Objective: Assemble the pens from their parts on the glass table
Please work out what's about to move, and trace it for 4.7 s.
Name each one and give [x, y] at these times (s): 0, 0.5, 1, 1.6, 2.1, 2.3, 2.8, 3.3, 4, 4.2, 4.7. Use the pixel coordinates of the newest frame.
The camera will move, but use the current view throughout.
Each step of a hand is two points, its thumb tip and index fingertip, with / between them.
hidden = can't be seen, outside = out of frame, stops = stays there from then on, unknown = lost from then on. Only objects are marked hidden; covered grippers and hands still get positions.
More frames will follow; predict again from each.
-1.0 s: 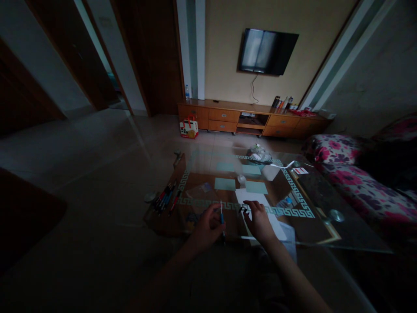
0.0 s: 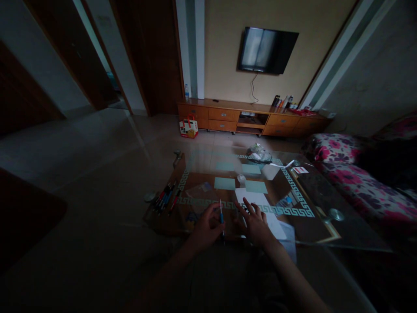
blue pen barrel: [222, 220] [222, 220] [222, 220] [222, 220] [221, 220] [222, 223] [226, 229] stops
left hand: [225, 225]/[222, 207] [226, 225]/[222, 207] [225, 225]/[222, 207] [226, 225]/[223, 207] [225, 226]/[223, 207] [225, 229]/[225, 210] [226, 238]/[232, 217] [226, 238]/[234, 216] [227, 238]/[231, 224] stops
right hand: [240, 219]/[237, 203] [242, 215]/[238, 201] [242, 214]/[237, 205] [241, 214]/[237, 211] [239, 211]/[239, 212] [238, 210]/[240, 210] [237, 209]/[237, 205] [236, 211]/[237, 205] [234, 214]/[234, 206] stops

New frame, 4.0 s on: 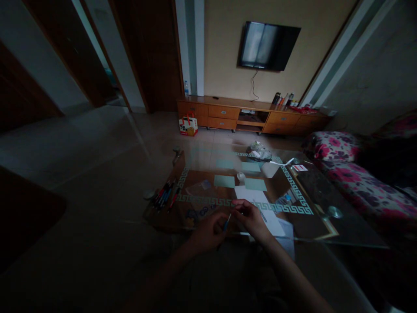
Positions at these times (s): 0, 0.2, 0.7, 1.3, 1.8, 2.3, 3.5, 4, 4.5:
left hand: [226, 235]/[230, 221] [224, 235]/[230, 220] [224, 235]/[231, 219] [224, 233]/[232, 219] [223, 234]/[231, 220] [222, 226]/[226, 214] [223, 228]/[227, 215] [224, 232]/[229, 219] [223, 235]/[230, 221]
right hand: [233, 211]/[233, 203] [233, 211]/[232, 203] [233, 211]/[232, 204] [233, 211]/[232, 204] [233, 211]/[231, 204] [248, 201]/[245, 202] [240, 210]/[236, 200] [244, 202]/[241, 197] [242, 204]/[240, 196]

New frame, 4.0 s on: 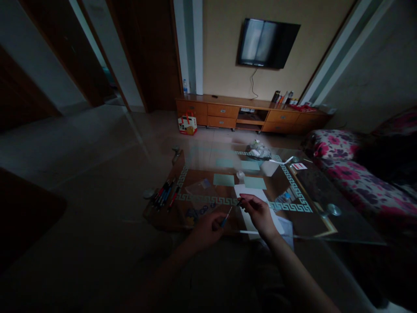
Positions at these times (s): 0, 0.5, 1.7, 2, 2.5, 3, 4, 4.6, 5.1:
blue pen barrel: [224, 222] [225, 223] [225, 222] [222, 219] [220, 215] stops
black pen sleeve: [239, 203] [236, 206] [232, 212] [230, 213] [227, 213] [226, 214] hidden hidden hidden
left hand: [224, 230]/[229, 218] [223, 233]/[230, 220] [225, 229]/[228, 216] [224, 226]/[228, 216] [221, 218]/[226, 212] [221, 218]/[223, 214] stops
right hand: [244, 201]/[241, 196] [242, 203]/[240, 195] [235, 209]/[234, 198] [233, 211]/[232, 205] [232, 213]/[232, 210] [230, 217]/[229, 214] [231, 213]/[232, 207] [231, 212]/[232, 217] [231, 213]/[232, 219]

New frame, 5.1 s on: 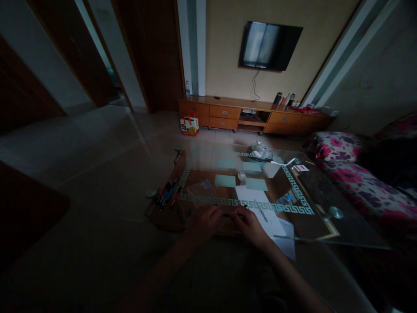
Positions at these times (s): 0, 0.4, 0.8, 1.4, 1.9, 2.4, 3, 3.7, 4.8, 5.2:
right hand: [232, 213]/[233, 220] [232, 214]/[232, 220] [230, 215]/[230, 220] [229, 217]/[230, 227] [234, 211]/[233, 218] [239, 210]/[241, 202] [240, 223]/[241, 204] [242, 223]/[242, 204] [242, 205]/[243, 203] [243, 205]/[244, 202]

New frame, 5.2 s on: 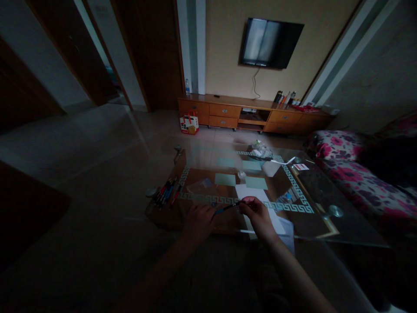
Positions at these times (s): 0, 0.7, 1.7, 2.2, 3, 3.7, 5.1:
black pen front section: [238, 203] [237, 205] [237, 206] [234, 209] [230, 213] [227, 213] hidden
right hand: [242, 203]/[244, 201] [241, 205]/[242, 201] [239, 207]/[241, 201] [236, 210]/[237, 203] [232, 214]/[232, 208] [230, 216]/[228, 211] [228, 219]/[225, 222]

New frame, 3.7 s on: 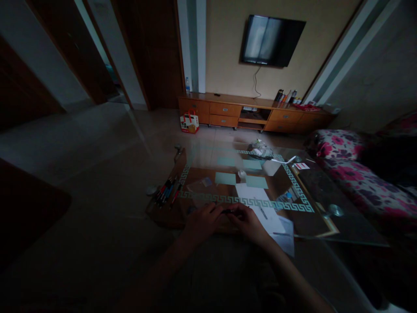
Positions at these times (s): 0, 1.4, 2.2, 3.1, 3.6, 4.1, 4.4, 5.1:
small black pen tip: hidden [249, 207] [249, 207] [247, 205] [246, 204] [243, 205] [237, 208] [232, 211]
right hand: [230, 215]/[228, 210] [228, 217]/[225, 220] [247, 211]/[247, 203] [245, 217]/[246, 207] [247, 210]/[245, 203] [245, 206]/[245, 205] [238, 209]/[238, 204] [233, 213]/[232, 210]

